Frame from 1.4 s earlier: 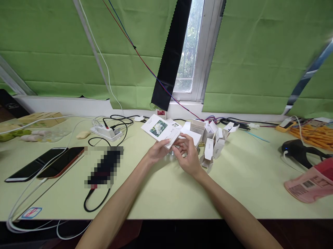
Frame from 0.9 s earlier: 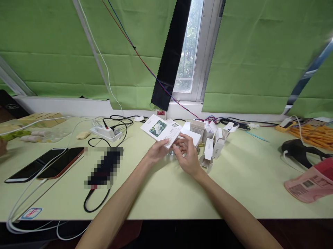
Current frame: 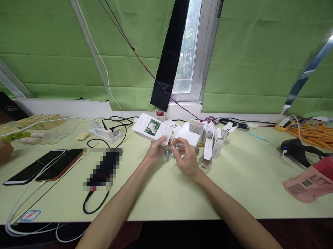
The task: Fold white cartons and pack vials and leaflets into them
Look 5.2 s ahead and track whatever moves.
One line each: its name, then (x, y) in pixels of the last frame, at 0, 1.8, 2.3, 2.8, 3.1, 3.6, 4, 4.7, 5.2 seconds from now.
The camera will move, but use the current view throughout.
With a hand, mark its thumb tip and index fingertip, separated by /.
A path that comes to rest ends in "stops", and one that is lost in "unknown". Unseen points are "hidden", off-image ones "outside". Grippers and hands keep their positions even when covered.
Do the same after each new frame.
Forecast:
white carton with flower picture: (152, 129) (153, 129) (150, 129) (146, 129) (147, 129) (153, 130) (152, 130) (147, 132) (145, 133)
plain white cardboard insert: (189, 136) (183, 138) (181, 137) (180, 137) (180, 137) (180, 136) (179, 136) (177, 134) (177, 132)
right hand: (173, 148)/(174, 141) (181, 143)/(189, 131) (179, 144)/(187, 131) (180, 141)/(188, 131) (181, 139)/(188, 132) (182, 138)/(186, 132) (183, 138)/(185, 133) (181, 138)/(181, 133) (181, 138)/(181, 131)

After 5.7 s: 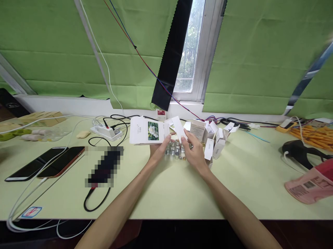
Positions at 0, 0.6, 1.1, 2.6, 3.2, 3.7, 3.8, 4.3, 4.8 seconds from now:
white carton with flower picture: (148, 131) (149, 130) (152, 131) (160, 131) (159, 130) (165, 131) (167, 131) (167, 130) (168, 134)
plain white cardboard insert: (178, 129) (176, 132) (177, 133) (181, 133) (188, 129) (191, 127) (194, 127) (203, 125) (202, 126)
left hand: (171, 135)/(173, 134) (172, 135)/(170, 136) (174, 136)/(170, 131) (175, 137)/(172, 133) (173, 137)/(170, 135) (171, 138)/(161, 125) (173, 139)/(161, 124) (166, 138)/(158, 124) (164, 142)/(163, 125)
right hand: (183, 138)/(182, 128) (178, 142)/(178, 128) (177, 143)/(176, 135) (184, 138)/(184, 134) (192, 134)/(191, 133) (195, 134)/(194, 133) (197, 134)/(197, 132) (205, 135)/(206, 131) (203, 135)/(204, 132)

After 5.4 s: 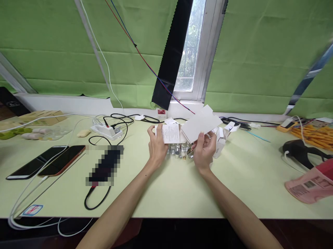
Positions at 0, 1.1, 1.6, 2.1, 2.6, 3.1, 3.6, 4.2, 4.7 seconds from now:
plain white cardboard insert: (200, 124) (199, 124) (196, 125) (194, 125) (193, 124) (192, 125) (190, 126) stops
right hand: (202, 133)/(204, 131) (198, 132)/(200, 134) (195, 133)/(197, 134) (195, 133)/(196, 135) (193, 132)/(195, 135) (192, 133)/(205, 125) (191, 134)/(203, 122) (192, 135)/(202, 123) (197, 135)/(200, 127)

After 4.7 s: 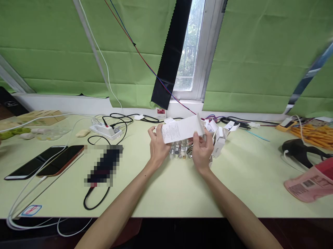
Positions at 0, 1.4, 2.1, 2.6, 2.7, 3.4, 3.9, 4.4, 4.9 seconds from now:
right hand: (196, 134)/(199, 127) (196, 135)/(195, 126) (194, 135)/(193, 126) (192, 135)/(191, 127) (191, 135)/(191, 127) (190, 136)/(189, 127) (189, 136)/(187, 128) stops

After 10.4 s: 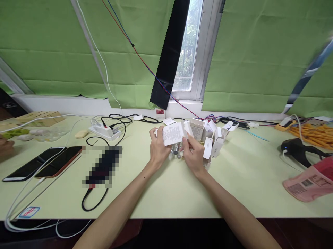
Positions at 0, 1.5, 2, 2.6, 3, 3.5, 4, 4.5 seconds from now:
right hand: (185, 139)/(180, 133) (188, 136)/(183, 129) (185, 136)/(181, 129) (185, 137)/(180, 130) (184, 137)/(180, 129) (184, 137)/(181, 128) stops

